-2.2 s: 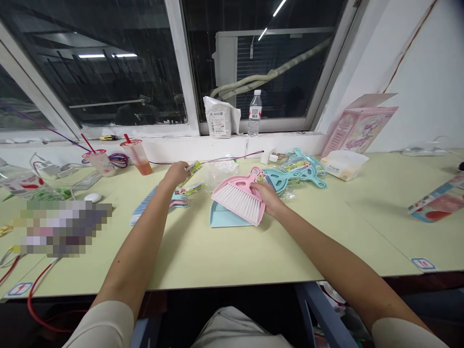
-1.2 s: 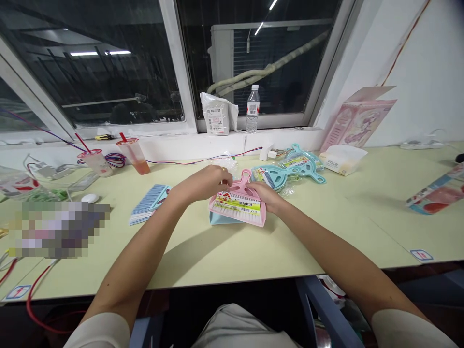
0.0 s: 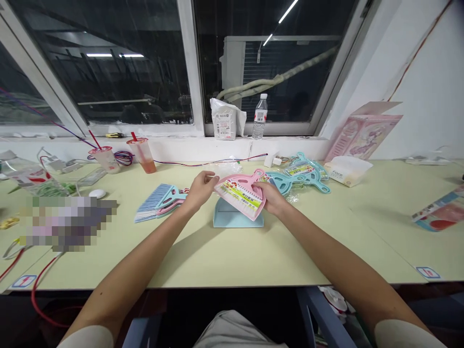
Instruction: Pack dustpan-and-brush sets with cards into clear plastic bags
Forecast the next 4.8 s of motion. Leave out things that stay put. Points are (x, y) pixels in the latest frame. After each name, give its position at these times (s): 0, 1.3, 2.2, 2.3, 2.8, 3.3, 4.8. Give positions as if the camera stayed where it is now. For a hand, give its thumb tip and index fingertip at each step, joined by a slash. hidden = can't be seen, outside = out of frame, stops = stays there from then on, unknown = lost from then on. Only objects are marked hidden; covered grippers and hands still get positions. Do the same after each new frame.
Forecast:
pink dustpan-and-brush set: (241, 193) (204, 171) (216, 177) (216, 177) (219, 178) (222, 178) (223, 180)
yellow-green printed card: (241, 194) (202, 174) (210, 178) (210, 178) (214, 179) stops
clear plastic bag: (227, 168) (228, 156) (242, 177) (240, 178) (235, 176) (234, 177) (233, 181)
left hand: (219, 176)/(217, 174) (191, 175)/(194, 170) (199, 179)/(204, 174) (200, 179)/(205, 174) (203, 179)/(206, 176) (206, 176)/(211, 174) (206, 182)/(208, 179)
right hand: (251, 184)/(251, 183) (238, 158)/(238, 159) (250, 166)/(252, 165) (248, 168)/(250, 166) (244, 167)/(241, 167) (244, 169)/(242, 167) (249, 168)/(250, 166)

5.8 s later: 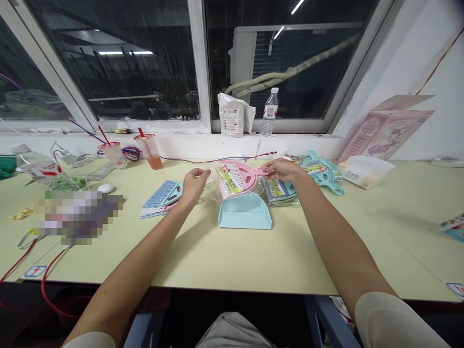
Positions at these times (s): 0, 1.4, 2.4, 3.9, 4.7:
pink dustpan-and-brush set: (236, 179) (232, 181) (234, 182) (238, 175) (224, 172)
yellow-green printed card: (228, 180) (223, 184) (224, 185) (229, 176) (211, 170)
clear plastic bag: (233, 182) (230, 183) (232, 183) (232, 177) (223, 175)
left hand: (210, 171)/(208, 177) (214, 182)/(210, 183) (217, 179)/(216, 173) (220, 183)/(213, 174) (203, 173)/(202, 170)
right hand: (263, 173)/(262, 168) (257, 175)/(257, 169) (259, 174)/(257, 169) (266, 171)/(265, 164) (250, 175)/(251, 171)

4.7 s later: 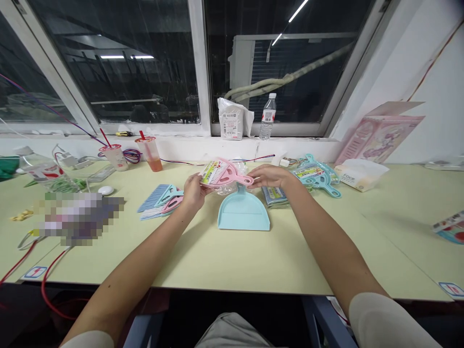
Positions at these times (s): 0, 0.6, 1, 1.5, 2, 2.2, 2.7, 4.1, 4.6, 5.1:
pink dustpan-and-brush set: (223, 175) (235, 189) (236, 197) (236, 193) (239, 189) (239, 189) (244, 192) (242, 188) (240, 190) (246, 207)
yellow-green printed card: (211, 172) (229, 179) (232, 185) (233, 182) (235, 179) (236, 178) (239, 181) (238, 177) (236, 180) (233, 192)
clear plastic bag: (223, 178) (235, 191) (236, 198) (235, 195) (237, 192) (237, 192) (242, 194) (241, 191) (239, 192) (246, 208)
left hand: (203, 176)/(202, 172) (215, 174)/(218, 174) (218, 176)/(220, 175) (215, 173)/(216, 175) (214, 176)/(215, 174) (213, 176)/(215, 175) (214, 183)/(221, 182) (218, 176)/(218, 176) (220, 181)/(219, 185) (229, 186)/(225, 192)
right hand: (249, 177)/(250, 174) (246, 172)/(245, 169) (246, 178)/(241, 170) (248, 175)/(248, 171) (252, 174)/(250, 169) (252, 175)/(249, 170) (255, 177)/(251, 171) (253, 174)/(251, 168) (250, 175)/(248, 172) (236, 186)/(225, 190)

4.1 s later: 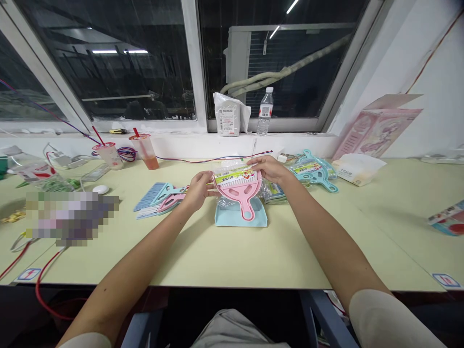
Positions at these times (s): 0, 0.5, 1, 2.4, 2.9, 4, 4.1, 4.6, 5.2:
pink dustpan-and-brush set: (239, 185) (237, 187) (243, 204) (241, 202) (236, 197) (232, 189) (232, 189) (234, 181) (255, 185)
yellow-green printed card: (235, 174) (233, 177) (230, 190) (234, 189) (233, 184) (229, 178) (229, 178) (229, 172) (245, 181)
clear plastic bag: (238, 188) (236, 189) (243, 205) (241, 203) (236, 199) (232, 191) (232, 191) (233, 184) (251, 187)
left hand: (214, 173)/(214, 173) (217, 178)/(216, 182) (225, 183)/(222, 189) (220, 184)/(219, 189) (216, 179)/(216, 184) (210, 175)/(208, 179) (210, 176)/(208, 179) (212, 175)/(211, 176) (239, 192)/(234, 188)
right hand: (250, 170)/(248, 164) (247, 171)/(245, 168) (233, 183)/(222, 187) (240, 182)/(235, 189) (252, 178)/(248, 183) (254, 172)/(254, 171) (254, 174)/(253, 172) (265, 159)/(264, 158) (270, 199)/(279, 202)

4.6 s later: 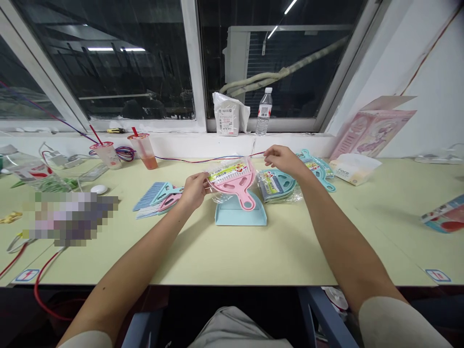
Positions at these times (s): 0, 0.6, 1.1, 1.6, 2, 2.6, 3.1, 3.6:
pink dustpan-and-brush set: (233, 180) (255, 183) (298, 231) (296, 227) stops
yellow-green printed card: (228, 171) (245, 180) (293, 232) (290, 229) stops
clear plastic bag: (233, 183) (251, 186) (297, 236) (296, 230) stops
light blue hand brush: (156, 195) (156, 195) (156, 195) (156, 195) (156, 195) (143, 197) (216, 202) (247, 202)
left hand: (211, 175)/(211, 176) (239, 191)/(234, 187) (227, 194)/(231, 194) (194, 187)/(200, 187) (188, 197)/(191, 194) (180, 190)/(185, 187) (227, 160)/(225, 158) (233, 181)/(230, 179)
right hand: (264, 158)/(263, 157) (269, 198)/(278, 200) (323, 228)/(312, 224) (323, 225)/(309, 216) (268, 186)/(256, 183) (247, 183)/(242, 183) (242, 182)/(237, 178) (243, 194)/(253, 189)

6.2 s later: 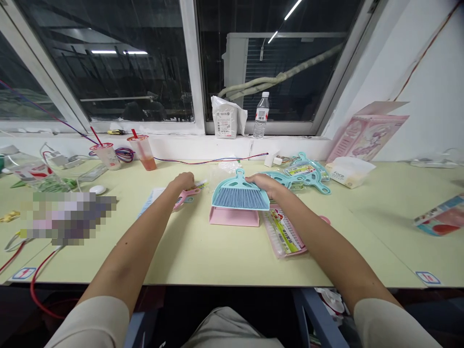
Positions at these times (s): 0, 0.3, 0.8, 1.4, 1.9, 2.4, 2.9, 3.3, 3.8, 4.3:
yellow-green printed card: (200, 184) (200, 184) (196, 180) (202, 167) (245, 198) (245, 196) (247, 197) (240, 197) (241, 194) (241, 190)
left hand: (195, 190)/(194, 186) (195, 187)/(195, 183) (191, 177)/(194, 175) (195, 164)/(198, 164) (241, 192)/(241, 193) (239, 187)/(237, 188) (234, 199)/(238, 197) (231, 187)/(235, 186) (212, 176)/(210, 175) (209, 176)/(209, 170)

